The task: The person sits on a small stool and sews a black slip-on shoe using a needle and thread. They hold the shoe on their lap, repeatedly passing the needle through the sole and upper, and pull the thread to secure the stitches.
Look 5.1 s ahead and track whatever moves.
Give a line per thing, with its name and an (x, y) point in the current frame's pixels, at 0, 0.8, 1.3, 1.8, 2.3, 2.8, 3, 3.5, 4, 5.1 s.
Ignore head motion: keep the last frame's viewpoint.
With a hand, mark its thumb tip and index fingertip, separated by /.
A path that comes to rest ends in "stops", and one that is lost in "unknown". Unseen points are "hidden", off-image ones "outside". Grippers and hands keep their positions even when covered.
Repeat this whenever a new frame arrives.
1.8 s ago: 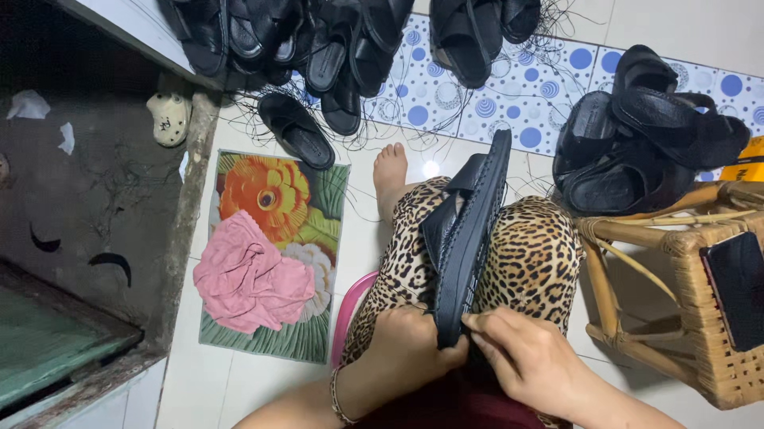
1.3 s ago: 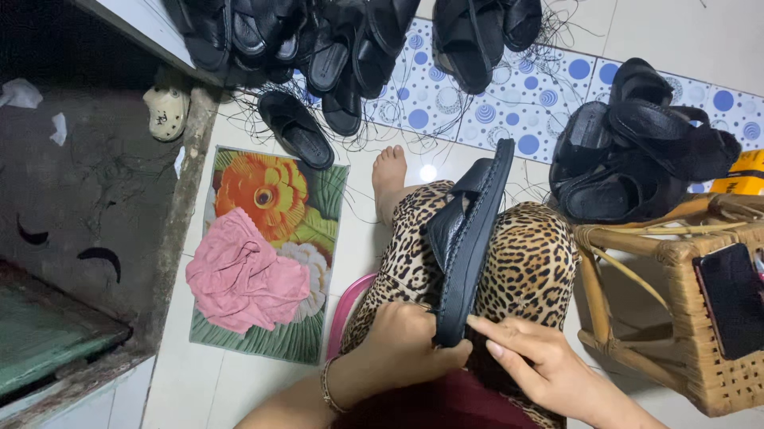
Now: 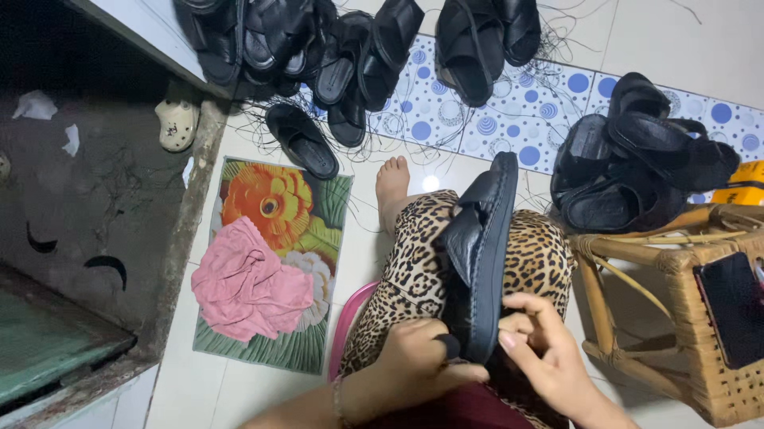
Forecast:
black cross-strap sandal: (485, 255) (473, 256) (474, 257) (474, 253) (473, 256) (473, 254) (473, 255) (486, 250) (482, 248) (481, 240)
wooden-handled sewing awl: (516, 340) (491, 342) (497, 342) (492, 344) (507, 351) (517, 350) (557, 354) (579, 387) outside outside
left hand: (486, 373)/(435, 362) (428, 329)/(435, 324) (454, 361)/(464, 329) (464, 354)/(471, 323) (451, 358)/(463, 336) (486, 355)/(463, 285) (485, 352)/(452, 274) (502, 344)/(459, 264) (506, 342)/(470, 264) (502, 330)/(467, 264)
right hand: (506, 338)/(506, 303) (492, 354)/(486, 313) (499, 353)/(486, 313) (490, 360)/(481, 310) (509, 361)/(485, 317) (524, 369)/(499, 323) (553, 365)/(539, 311) (547, 317)/(540, 343) (650, 390)/(636, 423) (754, 415)/(758, 377)

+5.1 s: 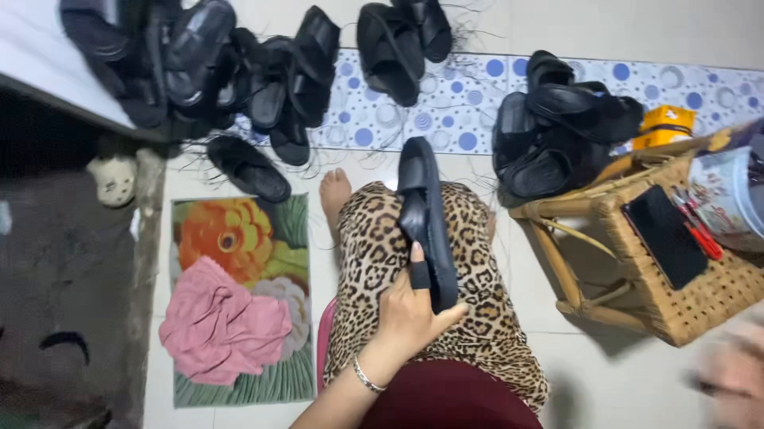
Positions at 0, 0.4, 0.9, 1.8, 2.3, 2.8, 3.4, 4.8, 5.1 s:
black cross-strap sandal: (426, 223) (427, 221) (430, 229) (437, 225) (428, 269) (414, 266) (412, 259) (418, 264) (577, 136)
wooden-handled sewing awl: (707, 385) (484, 310) (487, 328) (527, 325) (547, 323) (543, 316) (546, 304) (522, 325) (581, 248)
left hand: (465, 303)/(417, 247) (468, 303)/(415, 252) (461, 308)/(416, 252) (393, 280)/(388, 251) (350, 263)/(350, 248) (341, 271)/(336, 244) (353, 282)/(345, 247) (333, 258)/(347, 244) (342, 257)/(352, 241)
right hand: (689, 325)/(686, 291) (485, 304)/(483, 317) (500, 314)/(500, 352) (483, 286)/(485, 237) (540, 288)/(511, 251) (530, 283)/(512, 239) (543, 269)/(529, 230) (513, 277)/(492, 264) (608, 206)/(602, 202)

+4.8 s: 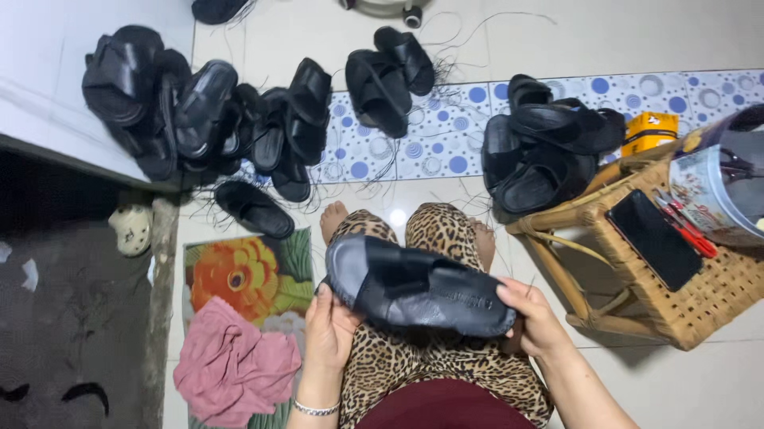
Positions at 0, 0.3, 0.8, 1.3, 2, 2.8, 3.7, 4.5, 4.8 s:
black cross-strap sandal: (415, 287) (555, 151) (569, 160) stops
black cross-strap sandal: (254, 209) (254, 209) (254, 209) (254, 209) (233, 220) (312, 253) (402, 215) (438, 271) (427, 271)
wooden-handled sewing awl: (513, 337) (563, 257) (496, 305) (473, 299) hidden hidden hidden hidden hidden
left hand: (325, 286)/(339, 272) (334, 285)/(343, 269) (326, 277)/(339, 266) (308, 221)/(312, 222) (238, 208)/(215, 208) (295, 253)/(293, 261) (368, 259)/(345, 232) (282, 349)/(293, 347) (251, 293)/(234, 290)
right hand: (499, 291)/(480, 279) (581, 213)/(577, 211) (483, 262)/(471, 254) (466, 257)/(458, 255) (453, 261)/(443, 262) (447, 260)/(439, 261) (460, 269)/(459, 229) (435, 215)/(427, 219) (443, 238)/(449, 201)

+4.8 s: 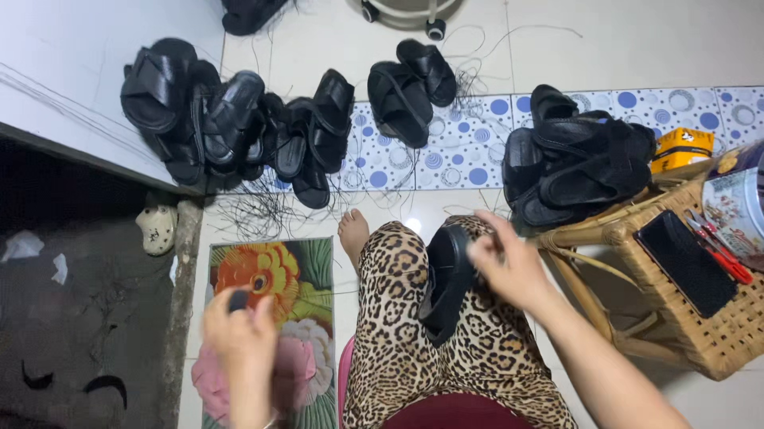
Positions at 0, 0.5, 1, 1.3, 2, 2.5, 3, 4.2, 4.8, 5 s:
black cross-strap sandal: (446, 284) (454, 291) (446, 313) (446, 313) (443, 308) (441, 310) (445, 305) stops
wooden-handled sewing awl: hidden hidden (538, 293) (521, 290) (482, 283) (460, 269) (468, 275) hidden (471, 280) (473, 279)
left hand: (271, 297)/(255, 294) (440, 299)/(421, 297) (354, 292)/(346, 281) (446, 305)/(424, 249) (458, 300)/(437, 246) (457, 297)/(433, 237) (437, 285)/(425, 302) (443, 279)/(443, 249) (440, 286)/(428, 253) (443, 288)/(426, 257)
right hand: (464, 251)/(471, 214) (466, 282)/(468, 224) (528, 259)/(541, 223) (503, 301)/(476, 267) (504, 301)/(467, 275) (471, 281)/(468, 275) (471, 283)/(470, 268) (520, 291)/(475, 273) (497, 295)/(465, 276) (504, 296)/(467, 274)

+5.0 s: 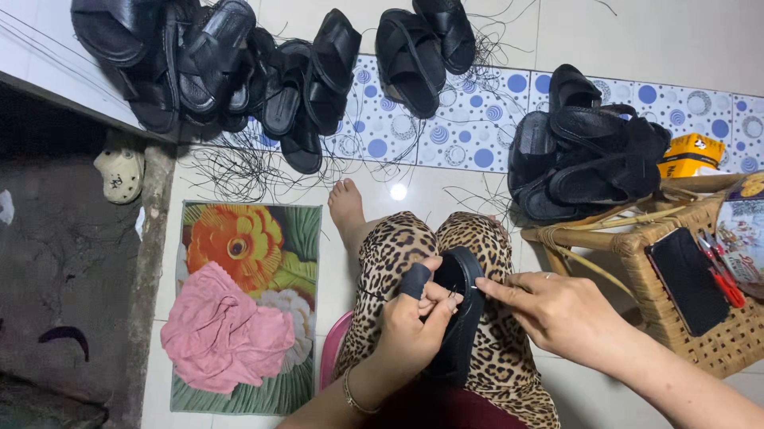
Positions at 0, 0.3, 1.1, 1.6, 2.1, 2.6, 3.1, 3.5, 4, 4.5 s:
wooden-handled sewing awl: (485, 290) (491, 292) (509, 297) (566, 295) (549, 333) hidden hidden hidden (509, 293) (562, 266)
left hand: (455, 301)/(441, 264) (455, 296)/(437, 260) (455, 287)/(451, 233) (383, 256)/(382, 231) (435, 277)/(440, 276) (451, 315)/(457, 294) (415, 311)/(401, 315) (405, 258)/(421, 262) (340, 202)/(360, 218) (341, 276)/(352, 271)
right hand: (516, 310)/(479, 284) (512, 316)/(483, 282) (529, 319)/(506, 298) (581, 306)/(551, 264) (544, 300)/(548, 330) (473, 324)/(462, 307) (729, 251)/(706, 267) (503, 308)/(499, 266) (516, 258)/(511, 290) (547, 282)/(534, 230)

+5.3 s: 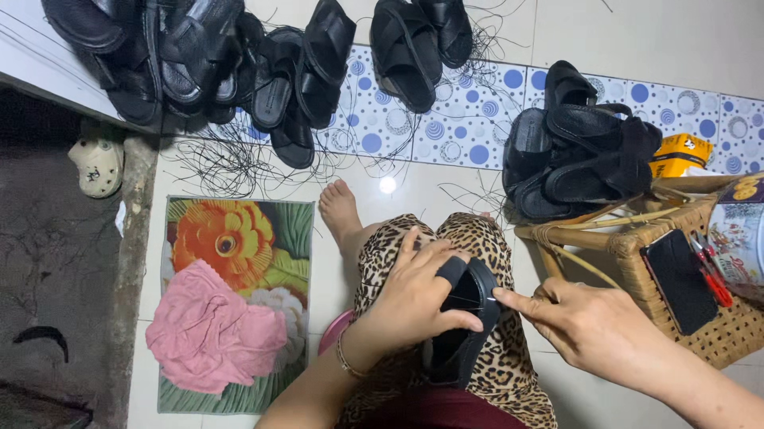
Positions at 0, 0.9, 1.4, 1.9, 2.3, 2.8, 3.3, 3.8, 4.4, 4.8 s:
wooden-handled sewing awl: (501, 300) (496, 295) (501, 296) (541, 302) (551, 336) (543, 335) (494, 330) (503, 331) (513, 332) (510, 300)
left hand: (483, 330)/(466, 255) (482, 315)/(457, 294) (470, 302)/(473, 282) (473, 291)/(475, 267) (468, 294)/(471, 266) (466, 287)/(463, 264) (451, 289)/(446, 268) (433, 313)/(423, 318) (331, 225)/(353, 231) (347, 212)/(370, 228)
right hand: (533, 323)/(498, 294) (501, 305)/(493, 281) (512, 308)/(498, 286) (583, 312)/(524, 293) (537, 309)/(531, 319) (528, 299)/(522, 315) (492, 323)/(472, 308) (718, 227)/(711, 229) (518, 326)/(508, 338) (506, 254)/(510, 291)

